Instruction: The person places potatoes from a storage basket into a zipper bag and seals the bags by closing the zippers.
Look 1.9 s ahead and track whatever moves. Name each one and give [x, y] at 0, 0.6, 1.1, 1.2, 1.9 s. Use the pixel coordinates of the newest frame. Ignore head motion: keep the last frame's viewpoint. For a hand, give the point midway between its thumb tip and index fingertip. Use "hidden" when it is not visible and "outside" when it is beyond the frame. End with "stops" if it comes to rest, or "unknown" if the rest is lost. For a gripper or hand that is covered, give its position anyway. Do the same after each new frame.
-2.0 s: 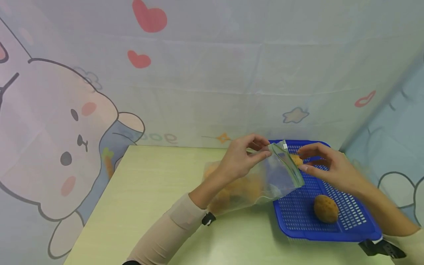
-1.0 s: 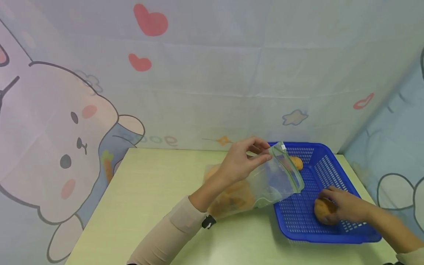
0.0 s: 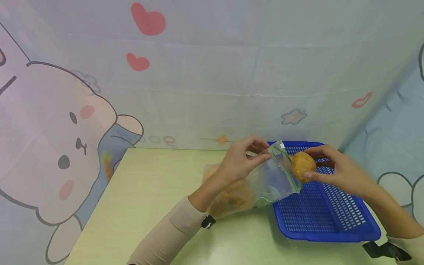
round brownish potato: [303, 167] [293, 168] [286, 170] [281, 174] [265, 183]
right hand: [298, 161] [288, 164] [282, 164] [283, 163] [289, 145]

